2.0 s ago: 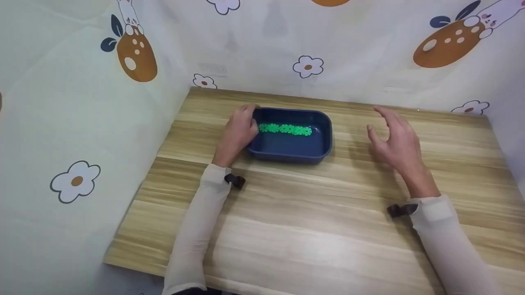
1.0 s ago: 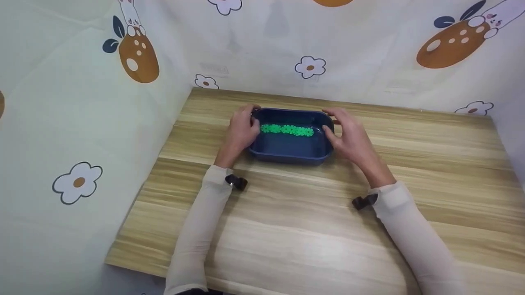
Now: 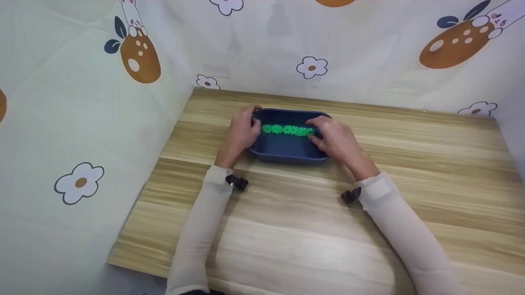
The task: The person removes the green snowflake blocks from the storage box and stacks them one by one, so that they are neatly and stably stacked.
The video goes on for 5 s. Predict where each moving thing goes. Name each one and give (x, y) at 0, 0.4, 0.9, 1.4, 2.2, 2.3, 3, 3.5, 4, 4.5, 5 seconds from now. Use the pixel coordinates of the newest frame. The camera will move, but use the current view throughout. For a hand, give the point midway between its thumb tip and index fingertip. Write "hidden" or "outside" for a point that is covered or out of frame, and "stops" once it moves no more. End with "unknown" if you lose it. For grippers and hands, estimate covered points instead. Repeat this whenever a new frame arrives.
green snowflake block: (310, 132) (310, 133) (310, 133) (310, 133) (309, 133) (309, 134) (310, 129) (317, 127) (337, 129) (346, 129) (349, 139)
right hand: (305, 133) (306, 137) (306, 137) (308, 138) (308, 139) (307, 139) (305, 132) (314, 131) (332, 133) (343, 134) (345, 143)

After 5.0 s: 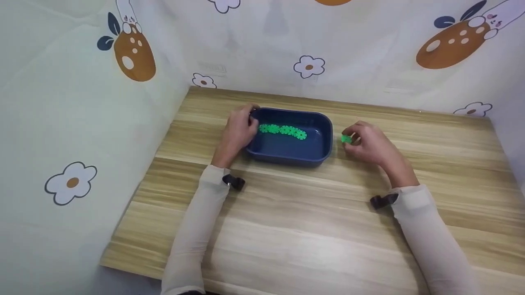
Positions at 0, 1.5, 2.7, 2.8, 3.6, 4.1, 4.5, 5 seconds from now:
green snowflake block: (346, 138) (351, 148) hidden hidden hidden (353, 149) stops
right hand: (342, 143) (347, 151) (326, 130) (322, 130) (299, 132) (297, 134) (296, 137) (295, 139)

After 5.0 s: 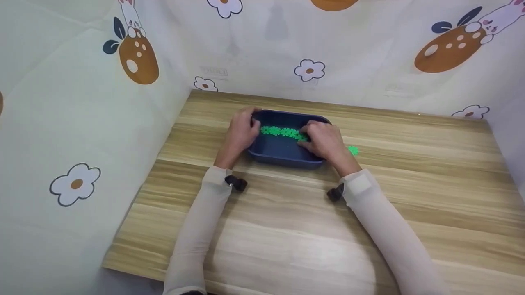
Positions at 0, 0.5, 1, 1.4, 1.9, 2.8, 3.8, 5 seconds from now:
green snowflake block: (303, 138) (304, 137) (303, 133) (303, 128) (310, 124) (345, 132) (354, 146) (353, 150)
right hand: (296, 141) (298, 141) (297, 136) (298, 130) (306, 127) (341, 136) (349, 150) (350, 152)

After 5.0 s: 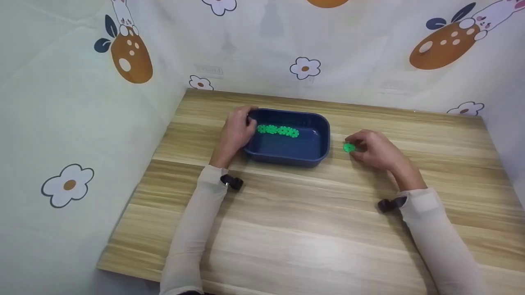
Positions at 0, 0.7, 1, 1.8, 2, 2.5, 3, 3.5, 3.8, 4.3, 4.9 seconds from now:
right hand: (346, 150) (346, 151) (346, 150) (335, 129) (327, 129) (309, 128) (302, 130) (291, 131) (287, 131) (289, 135) (288, 137)

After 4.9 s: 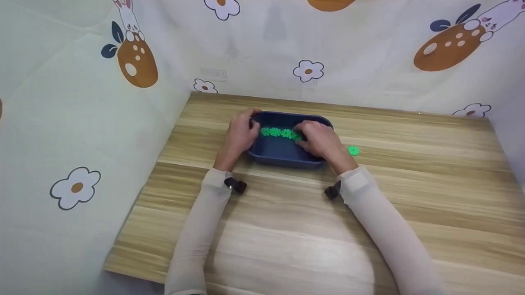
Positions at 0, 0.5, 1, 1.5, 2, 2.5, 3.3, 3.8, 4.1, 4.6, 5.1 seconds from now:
green snowflake block: (297, 136) (298, 137) (300, 141) (301, 140) (300, 140) (301, 139) (300, 129) (307, 120) (313, 117) (327, 125) (337, 135)
right hand: (292, 139) (295, 140) (298, 146) (299, 143) (296, 144) (295, 142) (294, 132) (301, 122) (308, 120) (322, 129) (331, 140)

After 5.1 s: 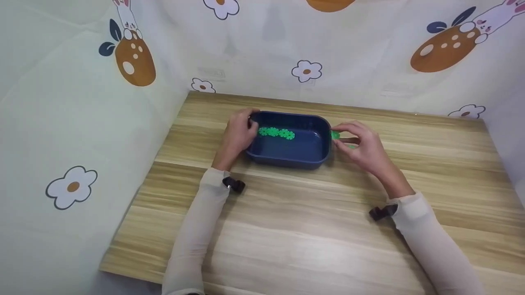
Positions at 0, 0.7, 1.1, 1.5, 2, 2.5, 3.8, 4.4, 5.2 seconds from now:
green snowflake block: (335, 135) (348, 135) (352, 143) (352, 147) (350, 148) (351, 149) (350, 149) (350, 150) hidden
right hand: (329, 139) (342, 140) (347, 147) (348, 150) (346, 153) (348, 153) (350, 152) (347, 135) (304, 132)

